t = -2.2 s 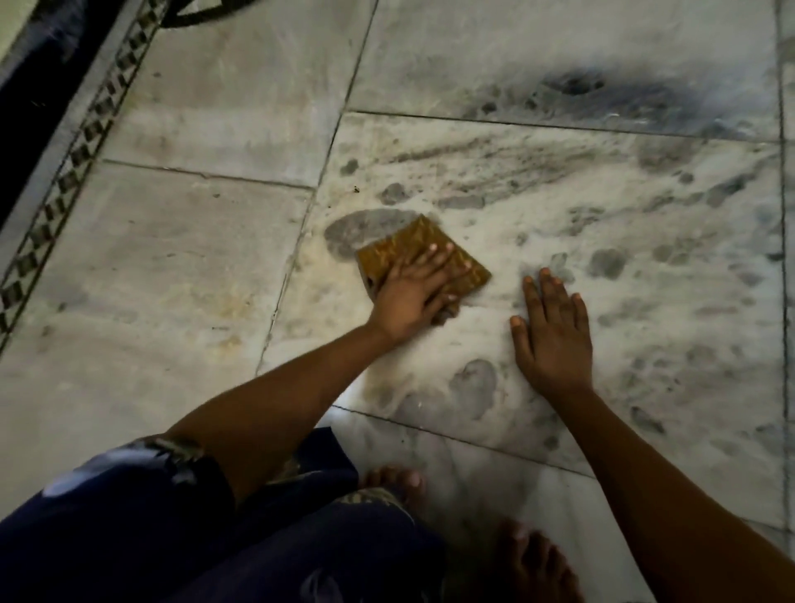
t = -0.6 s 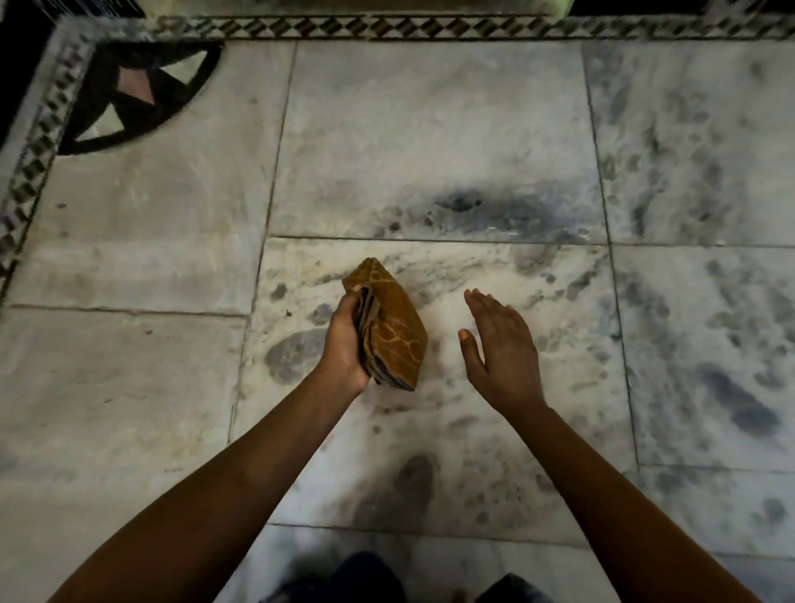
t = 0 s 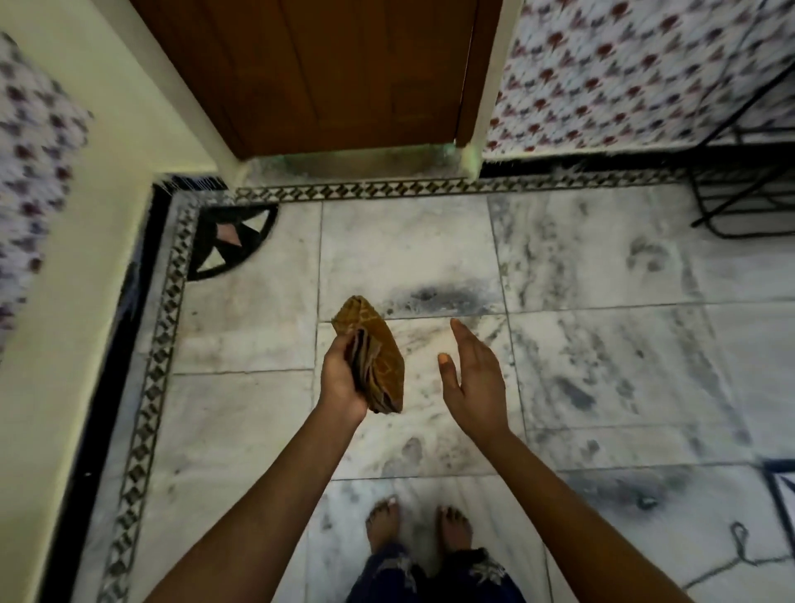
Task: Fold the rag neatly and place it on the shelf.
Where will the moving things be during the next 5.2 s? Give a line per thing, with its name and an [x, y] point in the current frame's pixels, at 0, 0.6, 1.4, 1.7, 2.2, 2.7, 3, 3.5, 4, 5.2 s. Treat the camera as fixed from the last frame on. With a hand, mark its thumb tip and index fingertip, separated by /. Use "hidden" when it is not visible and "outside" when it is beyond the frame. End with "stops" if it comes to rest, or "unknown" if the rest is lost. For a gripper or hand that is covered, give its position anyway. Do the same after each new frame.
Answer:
mustard patterned rag: [373, 356] [316, 398] hidden hidden hidden hidden hidden hidden hidden outside
left hand: [353, 329]/[377, 327] [256, 282]/[323, 283] unknown
right hand: [443, 351]/[451, 320] [590, 425]/[568, 265] unknown

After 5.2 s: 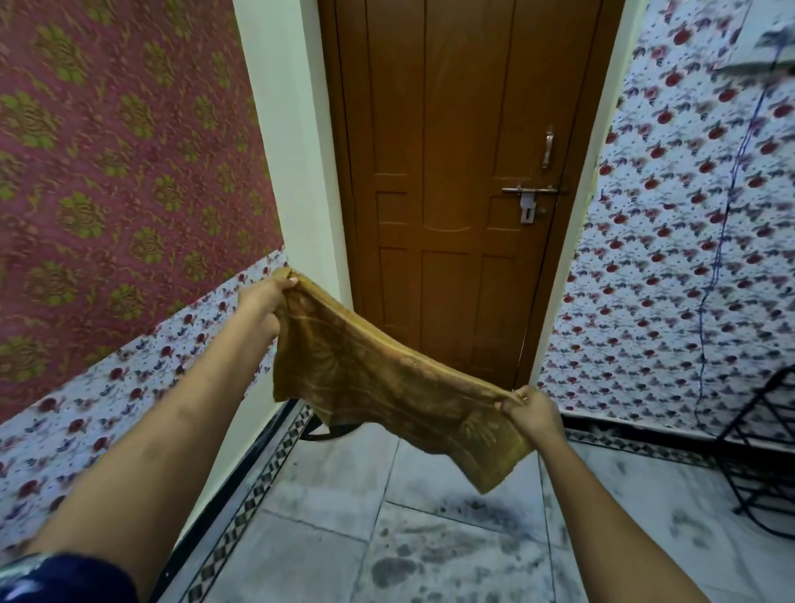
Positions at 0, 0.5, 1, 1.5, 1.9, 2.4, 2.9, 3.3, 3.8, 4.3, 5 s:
mustard patterned rag: [391, 392] [417, 400] [418, 457] [396, 429] [410, 421] [410, 421] [379, 379] [361, 393] [378, 381] [390, 406] [420, 433]
left hand: [299, 284]/[292, 285] [325, 295]/[328, 289] [349, 368]/[360, 371] [385, 367]/[385, 360] [400, 345]/[399, 341] [402, 340]/[409, 337] [372, 299]/[371, 306] [321, 291]/[327, 289] [299, 306]/[307, 300] [298, 378]/[316, 375] [418, 325]/[423, 312]
right hand: [496, 402]/[508, 407] [570, 396]/[572, 400] [497, 322]/[489, 321] [412, 356]/[411, 336] [405, 350]/[405, 339] [409, 342]/[421, 326] [444, 378]/[451, 359] [451, 367]/[437, 360] [445, 340]/[451, 345] [425, 320]/[442, 287] [414, 328]/[446, 298]

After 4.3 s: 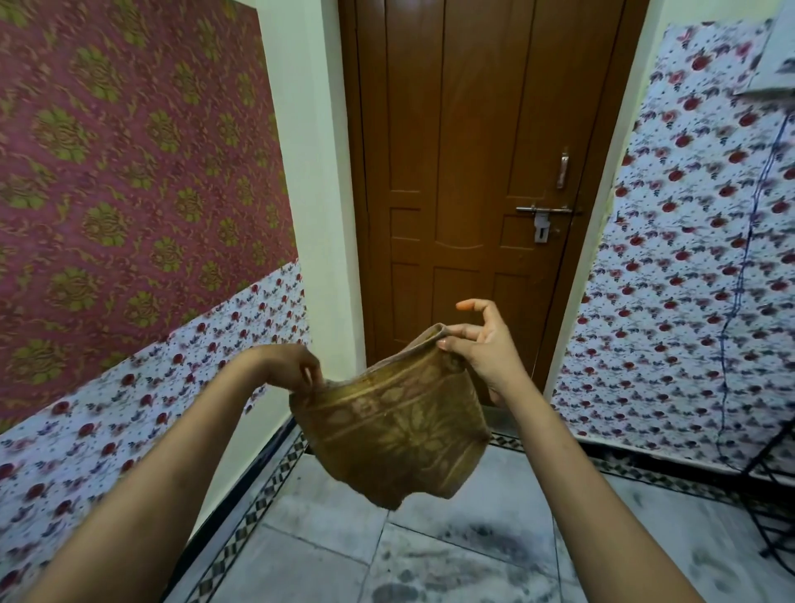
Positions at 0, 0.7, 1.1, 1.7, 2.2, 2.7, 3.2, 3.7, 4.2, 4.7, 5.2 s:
mustard patterned rag: [397, 426] [427, 457] [439, 416] [364, 346] [353, 352] [361, 353] [375, 349] [374, 350] [368, 338] [393, 391] [398, 428]
left hand: [305, 393]/[324, 390] [428, 345]/[434, 331] [421, 300]/[418, 299] [326, 230]/[318, 213] [284, 233]/[282, 228] [285, 241]/[283, 237] [287, 240]/[285, 235] [292, 244]/[292, 238] [289, 231]/[291, 225] [371, 314]/[371, 313] [418, 345]/[415, 340]
right hand: [436, 339]/[455, 306] [424, 347]/[458, 318] [432, 355]/[435, 343] [467, 375]/[464, 374] [460, 366]/[463, 344] [479, 345]/[480, 338] [488, 330]/[493, 329] [489, 333]/[487, 330] [480, 325]/[481, 318] [441, 338]/[441, 345] [424, 360]/[415, 342]

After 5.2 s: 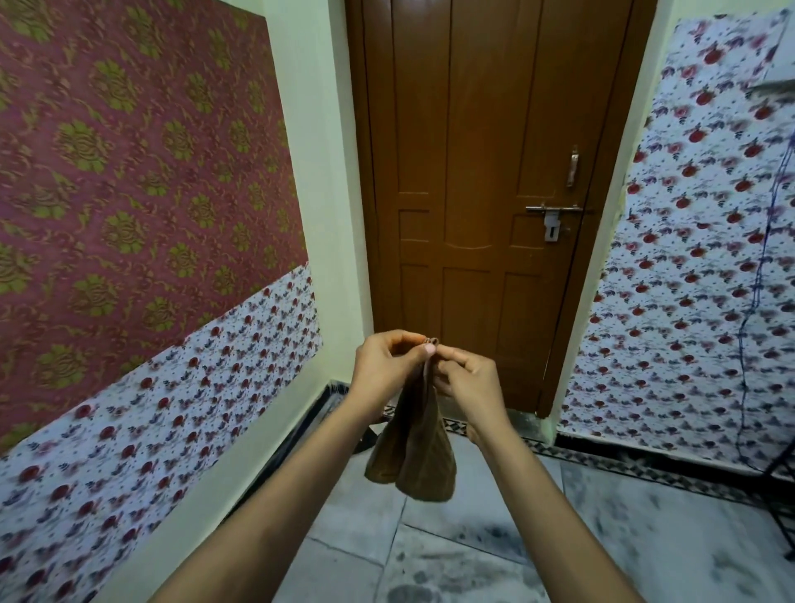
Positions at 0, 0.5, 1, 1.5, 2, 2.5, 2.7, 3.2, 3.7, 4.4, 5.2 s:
mustard patterned rag: [415, 429] [415, 392] [414, 367] [419, 394] [405, 343] [378, 394] [378, 403] [416, 390] [428, 381] [524, 489] outside
left hand: [433, 346]/[430, 341] [387, 308]/[404, 296] [371, 328]/[387, 317] [441, 308]/[436, 312] [369, 242]/[380, 255] [325, 337]/[330, 337] [347, 353]/[356, 352] [419, 351]/[416, 354] [401, 374]/[414, 372] [503, 457]/[504, 450] outside
right hand: [439, 360]/[429, 342] [433, 342]/[430, 348] [423, 312]/[416, 309] [444, 323]/[438, 309] [457, 394]/[436, 380] [426, 406]/[430, 383] [423, 398]/[426, 378] [443, 347]/[412, 358] [449, 375]/[436, 376] [549, 468]/[539, 477] outside

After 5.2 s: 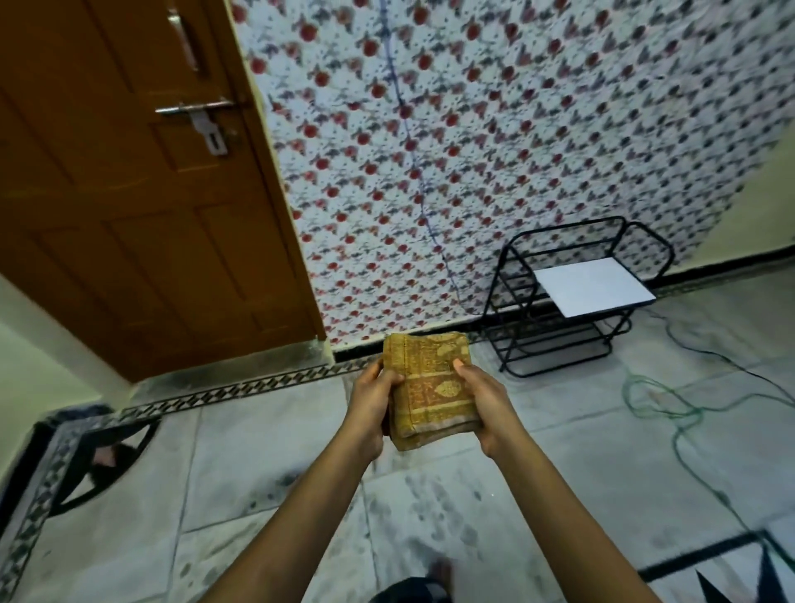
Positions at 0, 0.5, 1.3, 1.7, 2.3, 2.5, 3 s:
mustard patterned rag: [430, 388] [542, 271] [643, 223] [628, 229] [586, 271] [580, 276] [581, 278]
left hand: [398, 371]/[403, 352] [522, 255]/[524, 243] [627, 216]/[623, 213] [613, 219]/[612, 220] [573, 266]/[571, 268] [567, 276]/[562, 275] [570, 278]/[560, 277]
right hand: [450, 361]/[441, 368] [562, 253]/[553, 261] [659, 209]/[652, 210] [639, 219]/[631, 224] [591, 265]/[587, 269] [589, 272]/[584, 269] [591, 276]/[587, 271]

